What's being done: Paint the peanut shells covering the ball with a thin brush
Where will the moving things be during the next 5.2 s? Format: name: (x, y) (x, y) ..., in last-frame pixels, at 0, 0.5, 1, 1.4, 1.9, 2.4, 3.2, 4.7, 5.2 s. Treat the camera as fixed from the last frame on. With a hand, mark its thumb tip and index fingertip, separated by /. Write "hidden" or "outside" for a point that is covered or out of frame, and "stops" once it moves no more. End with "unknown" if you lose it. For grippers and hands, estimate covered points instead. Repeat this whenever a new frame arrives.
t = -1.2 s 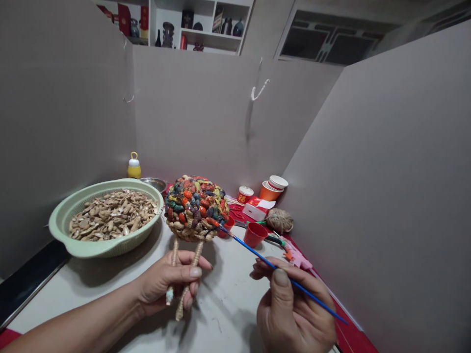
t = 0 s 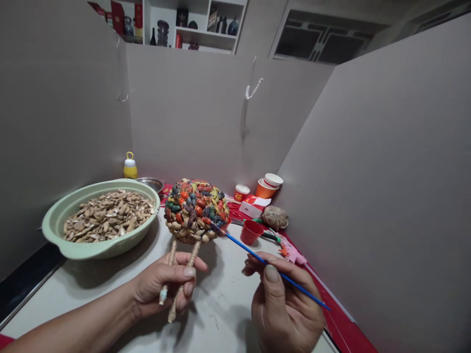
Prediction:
thin blue paintbrush: (269, 268) (276, 267) (267, 277) (269, 281) (283, 279) (296, 289) (276, 293) (261, 281) (262, 282)
left hand: (194, 272)/(201, 270) (193, 269)/(199, 267) (191, 268)/(197, 265) (190, 266)/(196, 264) (192, 268)/(197, 264) (203, 280)/(206, 278) (210, 280)/(206, 280) (208, 276)/(203, 276) (208, 277)/(204, 276)
right hand: (268, 267)/(269, 265) (273, 264)/(274, 263) (256, 276)/(256, 270) (255, 281)/(260, 274) (277, 277)/(282, 273) (282, 278)/(288, 280) (280, 295)/(282, 296) (265, 285)/(264, 288) (265, 286)/(266, 292)

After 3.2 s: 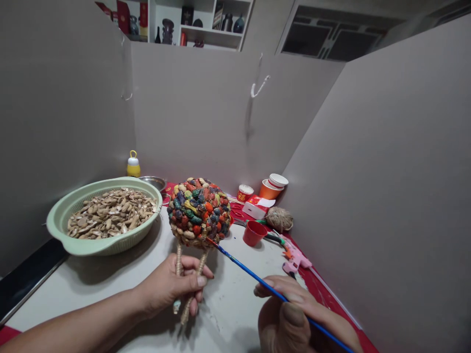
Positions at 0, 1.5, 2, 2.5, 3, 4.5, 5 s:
thin blue paintbrush: (280, 296) (265, 284) (266, 284) (270, 287) (277, 288) (289, 290) (278, 289)
left hand: (211, 281)/(207, 280) (209, 276)/(204, 276) (210, 277)/(205, 276) (205, 274)/(205, 275) (199, 276)/(205, 273) (190, 271)/(193, 278) (194, 271)/(197, 277)
right hand: (284, 299)/(286, 300) (269, 287)/(268, 291) (268, 289)/(270, 294) (269, 291)/(271, 296) (277, 291)/(280, 299) (284, 289)/(297, 293) (270, 285)/(277, 288)

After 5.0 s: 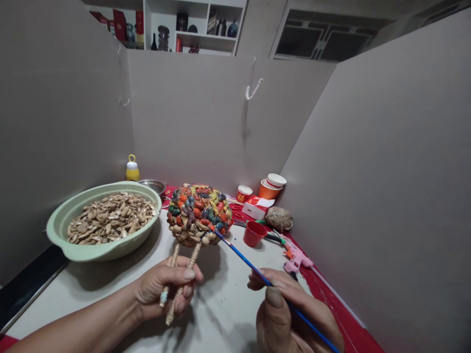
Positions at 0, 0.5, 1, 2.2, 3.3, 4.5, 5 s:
thin blue paintbrush: (274, 289) (274, 289) (270, 286) (258, 289) (250, 290) stops
left hand: (193, 274)/(196, 280) (197, 276)/(199, 281) (202, 284)/(203, 287) (209, 280)/(205, 285) stops
right hand: (268, 285)/(274, 287) (261, 281)/(270, 281) (264, 285)/(273, 290) (254, 288)/(258, 298) (243, 291)/(247, 302) (239, 290)/(240, 302) (244, 294)/(246, 301)

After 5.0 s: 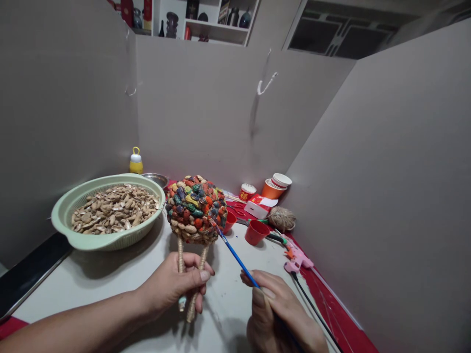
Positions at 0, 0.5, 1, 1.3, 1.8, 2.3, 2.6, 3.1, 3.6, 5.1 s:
thin blue paintbrush: (258, 287) (257, 288) (261, 289) (260, 286) (257, 289) (258, 291) (254, 290) (253, 291) (259, 293) (271, 287)
left hand: (215, 273)/(209, 276) (215, 272)/(209, 275) (216, 274)/(211, 277) (215, 272)/(211, 276) (215, 269)/(210, 273) (216, 269)/(208, 273) (218, 268)/(207, 271) (216, 266)/(205, 268) (215, 265)/(204, 268) (215, 270)/(209, 275)
right hand: (251, 291)/(254, 299) (247, 290)/(250, 299) (247, 284)/(255, 289) (253, 285)/(257, 289) (245, 285)/(247, 287) (247, 287)/(248, 288) (244, 287)/(245, 287) (245, 289)/(243, 289) (248, 286)/(251, 289) (252, 271)/(253, 276)

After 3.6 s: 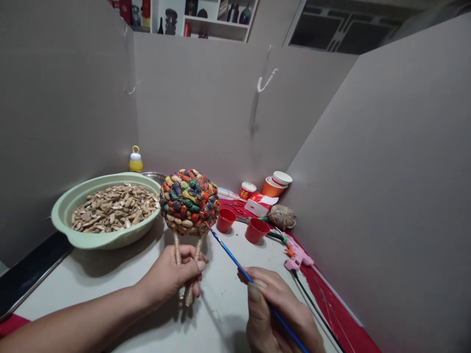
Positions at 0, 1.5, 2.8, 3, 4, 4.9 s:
peanut-shell ball with two twine legs: (189, 203) (196, 211) (200, 214) (198, 212) stops
thin blue paintbrush: (258, 290) (271, 284) (272, 285) (268, 293) stops
left hand: (214, 263)/(204, 266) (215, 268)/(209, 273) (219, 275)/(210, 279) (220, 273)/(208, 275) stops
right hand: (248, 284)/(250, 287) (252, 269)/(253, 274) (251, 272)/(252, 274) (247, 275)/(247, 279) (248, 278)/(252, 282) (247, 276)/(253, 279)

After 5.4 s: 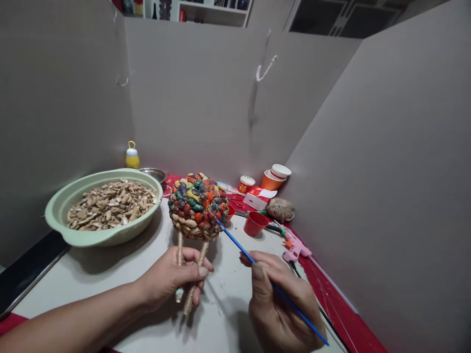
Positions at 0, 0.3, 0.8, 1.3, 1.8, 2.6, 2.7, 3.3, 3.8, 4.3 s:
thin blue paintbrush: (269, 279) (278, 285) (280, 278) (279, 281) (263, 284) (257, 286) (258, 285) (268, 283) (270, 279) (279, 276)
right hand: (247, 268)/(254, 271) (256, 269)/(262, 274) (266, 269)/(278, 272) (260, 269)/(267, 264) (246, 278)/(248, 273) (246, 280)/(244, 278) (245, 279)/(244, 277) (257, 279)/(262, 279) (274, 284)/(272, 286) (282, 279)/(289, 283)

